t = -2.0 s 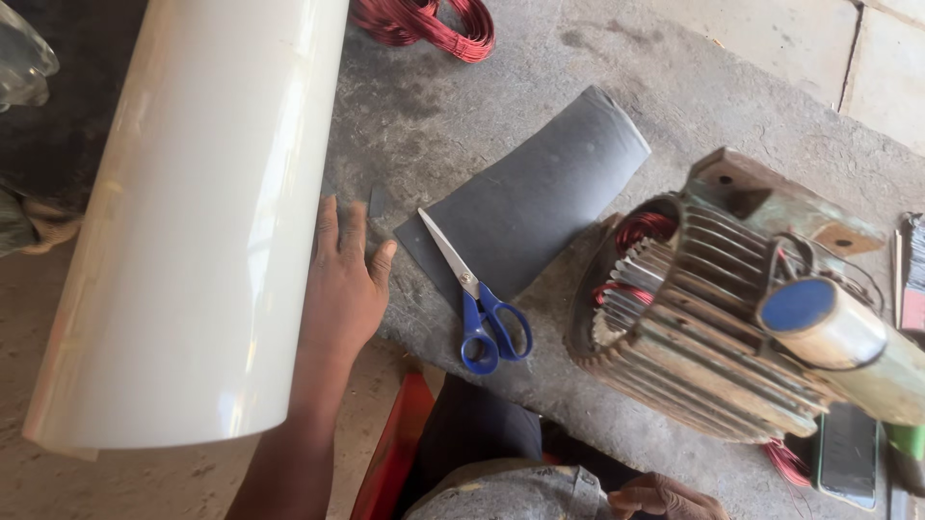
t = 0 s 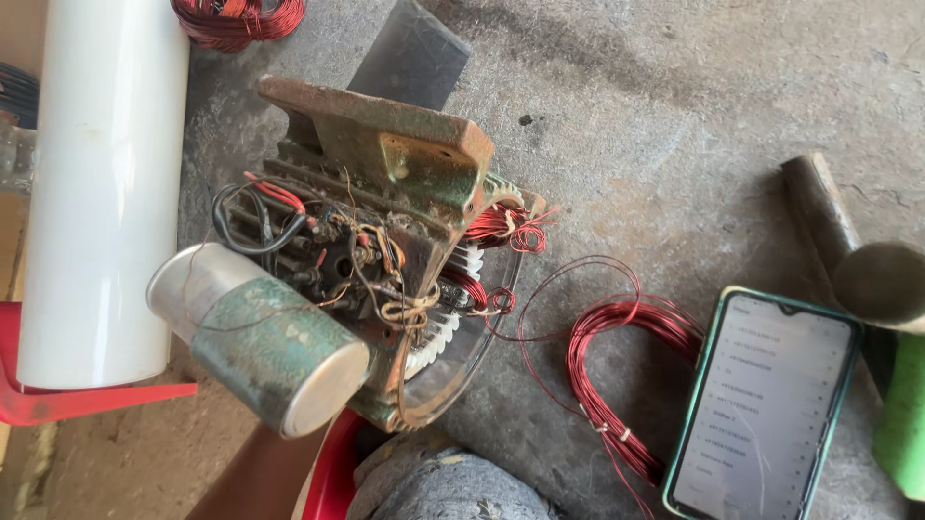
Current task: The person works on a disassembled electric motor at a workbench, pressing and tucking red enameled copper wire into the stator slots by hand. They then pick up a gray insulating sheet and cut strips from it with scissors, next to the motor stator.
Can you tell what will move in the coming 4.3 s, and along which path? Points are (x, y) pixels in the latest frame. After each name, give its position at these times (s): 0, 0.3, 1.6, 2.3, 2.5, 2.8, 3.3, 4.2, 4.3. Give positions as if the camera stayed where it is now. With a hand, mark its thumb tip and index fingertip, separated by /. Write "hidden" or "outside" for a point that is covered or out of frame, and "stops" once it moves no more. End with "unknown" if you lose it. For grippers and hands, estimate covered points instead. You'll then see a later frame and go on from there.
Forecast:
green finned electric motor stator with capacitor: (361, 260) (413, 243) (413, 210) (393, 236) (414, 207) (410, 213) (402, 215) stops
left hand: (311, 289)/(343, 249) (319, 290)/(350, 256) (397, 237)/(404, 187) (390, 239)/(399, 192) (396, 232)/(404, 187) (397, 228)/(405, 184) (385, 232)/(395, 192) (374, 222)/(383, 185) (373, 222)/(382, 185)

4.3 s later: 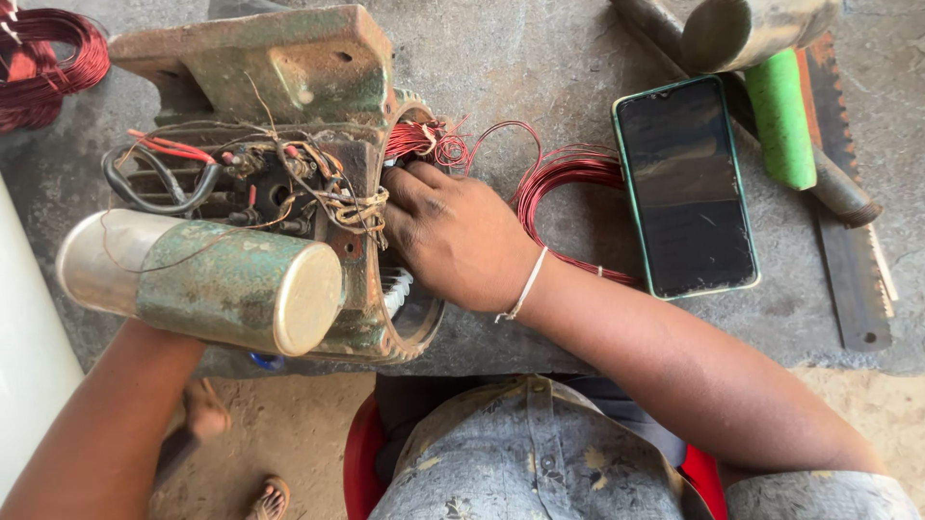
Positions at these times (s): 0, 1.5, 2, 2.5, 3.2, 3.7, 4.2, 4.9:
green finned electric motor stator with capacitor: (270, 192) (321, 190) stops
smartphone in teal case: (685, 188) hidden (789, 262) (464, 519) hidden hidden hidden hidden
left hand: (262, 236)/(255, 198) outside (458, 468)/(474, 443) (400, 505)/(415, 488) outside (79, 437)/(54, 395) (148, 377)/(41, 320) (257, 237)/(288, 163)

